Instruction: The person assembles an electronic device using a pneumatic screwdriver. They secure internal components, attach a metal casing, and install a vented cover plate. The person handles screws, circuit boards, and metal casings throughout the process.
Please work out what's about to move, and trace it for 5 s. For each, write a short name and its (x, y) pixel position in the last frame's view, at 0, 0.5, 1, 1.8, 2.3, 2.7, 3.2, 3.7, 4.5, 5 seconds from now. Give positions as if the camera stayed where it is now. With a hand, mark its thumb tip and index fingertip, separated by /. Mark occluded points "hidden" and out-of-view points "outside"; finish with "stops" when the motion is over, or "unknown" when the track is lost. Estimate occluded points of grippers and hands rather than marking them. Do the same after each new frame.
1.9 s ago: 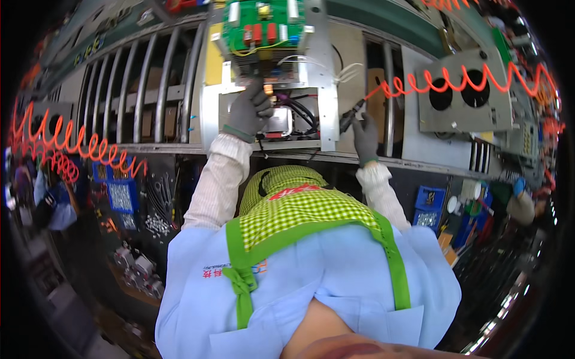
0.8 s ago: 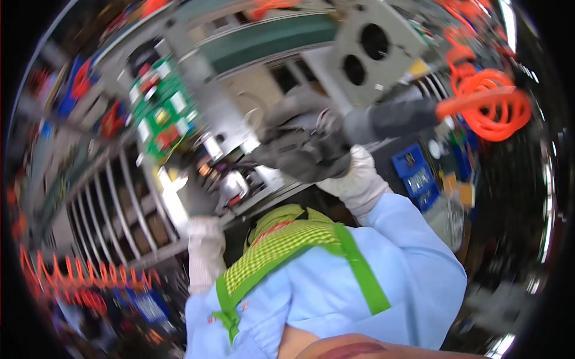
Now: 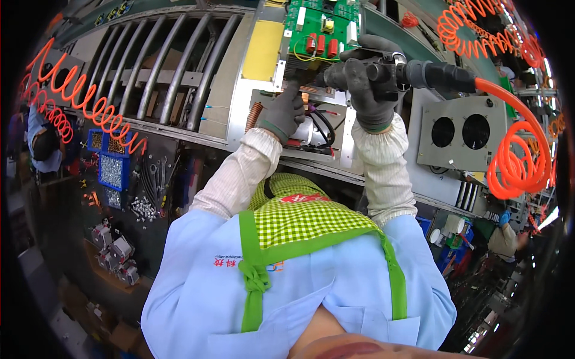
black pneumatic screwdriver: (386, 76) (366, 44) (363, 38) (369, 42) (407, 45) (417, 44) (411, 52) (394, 52) (391, 46) (396, 49)
small silver wrench: hidden hidden hidden (160, 170) (160, 170) (160, 170) (161, 167) (150, 146) (302, 116) (298, 108)
left hand: (295, 82)/(291, 98) (296, 81)/(291, 100) (297, 85)/(294, 101) (265, 133)/(271, 130) (168, 177)/(159, 177) (167, 175)/(160, 173) (164, 170)/(159, 169) (156, 147)/(155, 144) (300, 130)/(308, 130) (296, 118)/(304, 117)
right hand: (345, 72)/(368, 39) (337, 41)/(352, 38) (335, 36)/(347, 33) (342, 31)/(343, 33) (386, 36)/(381, 26) (404, 35)/(397, 29) (400, 41)/(398, 32) (387, 39)/(390, 27) (363, 41)/(364, 29) (373, 42)/(373, 31)

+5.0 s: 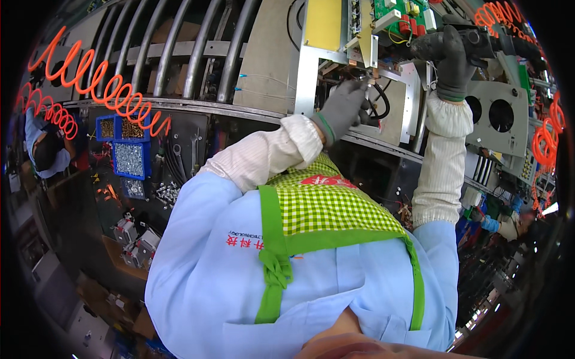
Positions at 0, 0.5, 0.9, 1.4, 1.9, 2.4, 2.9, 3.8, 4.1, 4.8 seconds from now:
black pneumatic screwdriver: (465, 45) (463, 43) (459, 42) (467, 45) (462, 40) (462, 39) (458, 45) (469, 49) (478, 59) (472, 57)
small silver wrench: (366, 83) (364, 73) (362, 74) (368, 77) (365, 78) (364, 75) (353, 97) (182, 161) stops
left hand: (365, 94)/(367, 92) (362, 78)/(364, 87) (362, 77)/(364, 87) (367, 72)/(368, 88) (364, 72)/(366, 87) (365, 71)/(366, 86) (351, 108)/(352, 99) (136, 138)/(130, 136) (137, 132)/(136, 131) (263, 148)/(276, 152)
right hand: (448, 34)/(444, 22) (442, 36)/(436, 23) (439, 39)/(432, 26) (438, 38)/(436, 26) (434, 37)/(435, 25) (434, 34)/(432, 22) (437, 37)/(433, 26) (465, 41)/(457, 34) (475, 48)/(464, 40) (453, 46)/(453, 31)

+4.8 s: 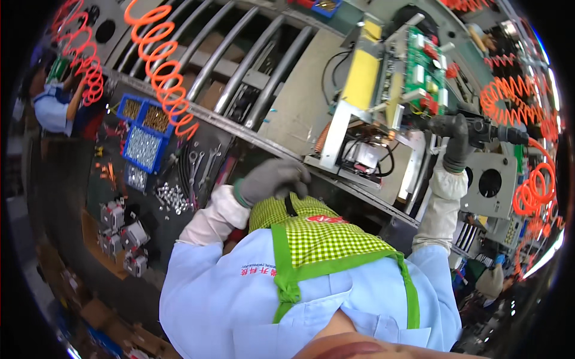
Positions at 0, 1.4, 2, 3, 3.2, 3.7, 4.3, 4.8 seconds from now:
black pneumatic screwdriver: (472, 131) (456, 176) (457, 158) (458, 116) (458, 118) (450, 108) (466, 108) (475, 116)
left hand: (296, 172)/(303, 180) (374, 123)/(381, 125) (368, 127)/(362, 121) (372, 127)/(365, 126) (371, 127)/(367, 123) (230, 145)/(223, 138) (145, 175)/(142, 173) (141, 174)/(140, 173)
right hand: (459, 122)/(462, 109) (441, 164)/(449, 144) (443, 144)/(452, 126) (436, 106)/(447, 105) (434, 108)/(445, 99) (425, 101)/(433, 87) (453, 96)/(449, 89) (454, 94)/(453, 87)

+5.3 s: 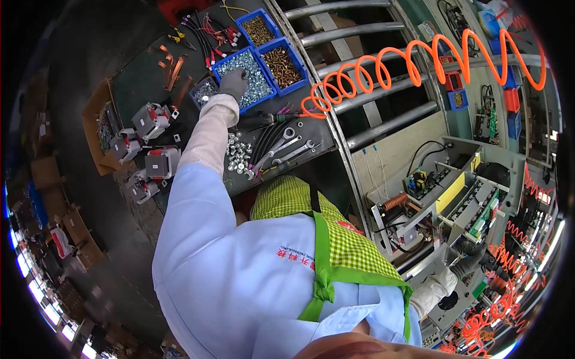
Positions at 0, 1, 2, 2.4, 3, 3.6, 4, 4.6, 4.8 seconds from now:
black pneumatic screwdriver: (481, 267) (480, 258) (482, 263) (483, 262) (476, 259) (477, 256) stops
left hand: (245, 79)/(244, 75) (232, 76)/(231, 74) unknown
right hand: (482, 248)/(485, 243) (481, 248)/(484, 240) (480, 249)/(484, 244) (481, 248)/(486, 243) (478, 247)/(479, 240) (473, 244)/(474, 237) (476, 244)/(478, 237) stops

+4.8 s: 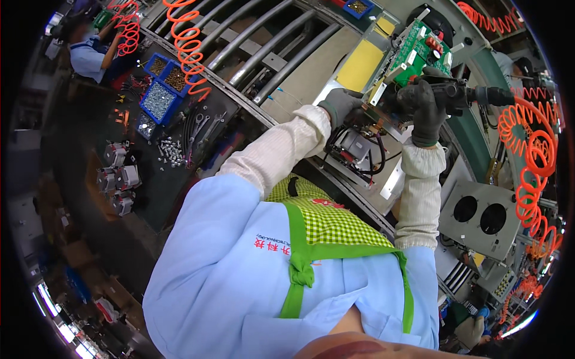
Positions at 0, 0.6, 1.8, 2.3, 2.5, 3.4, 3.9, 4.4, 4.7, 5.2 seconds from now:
black pneumatic screwdriver: (447, 96) (436, 76) (443, 84) (465, 243) (414, 249) (370, 230) (375, 230) hidden hidden hidden
metal device chassis with green circuit board: (385, 101) (385, 101) (385, 101) (385, 101) (385, 101) (374, 124) (366, 125) (379, 124) (377, 118) (351, 90)
left hand: (364, 105)/(367, 100) (360, 111)/(362, 106) (336, 162)/(336, 148) (365, 137)/(357, 125) (365, 138)/(359, 125) (360, 136)/(351, 128) (359, 135)/(349, 127) (300, 130)/(303, 126) (329, 107)/(329, 112) (283, 79)/(284, 90)
right hand: (420, 83)/(428, 69) (404, 67)/(413, 63) (416, 73)/(420, 70) (457, 223)/(476, 202) (402, 236)/(408, 231) (363, 221)/(368, 221) (363, 224)/(357, 222) (405, 181)/(394, 172) (412, 175)/(400, 170) (379, 142)/(370, 143)

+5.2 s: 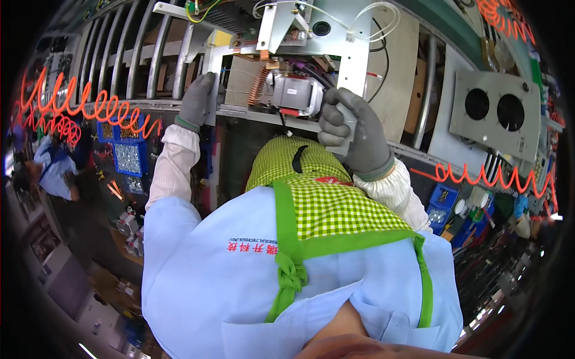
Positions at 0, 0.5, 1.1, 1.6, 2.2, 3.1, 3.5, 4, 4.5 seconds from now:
metal device chassis with green circuit board: (283, 49) (325, 49) (346, 60) (364, 64) (347, 88) (340, 82) (342, 79) (346, 69) (338, 69)
left hand: (212, 74)/(220, 82) (262, 69)/(267, 66) (257, 66)/(284, 74) (286, 61)/(305, 74) (263, 95)/(281, 103) (245, 111)/(244, 108) (253, 115)/(254, 113) (265, 116)/(272, 106) (193, 160)/(192, 156)
right hand: (349, 94)/(339, 101) (392, 94)/(379, 99) (405, 100)/(390, 102) (428, 106)/(406, 101) (392, 137)/(387, 140) (393, 139)/(380, 136) (395, 141)/(379, 137) (402, 138)/(382, 136) (401, 147)/(390, 140)

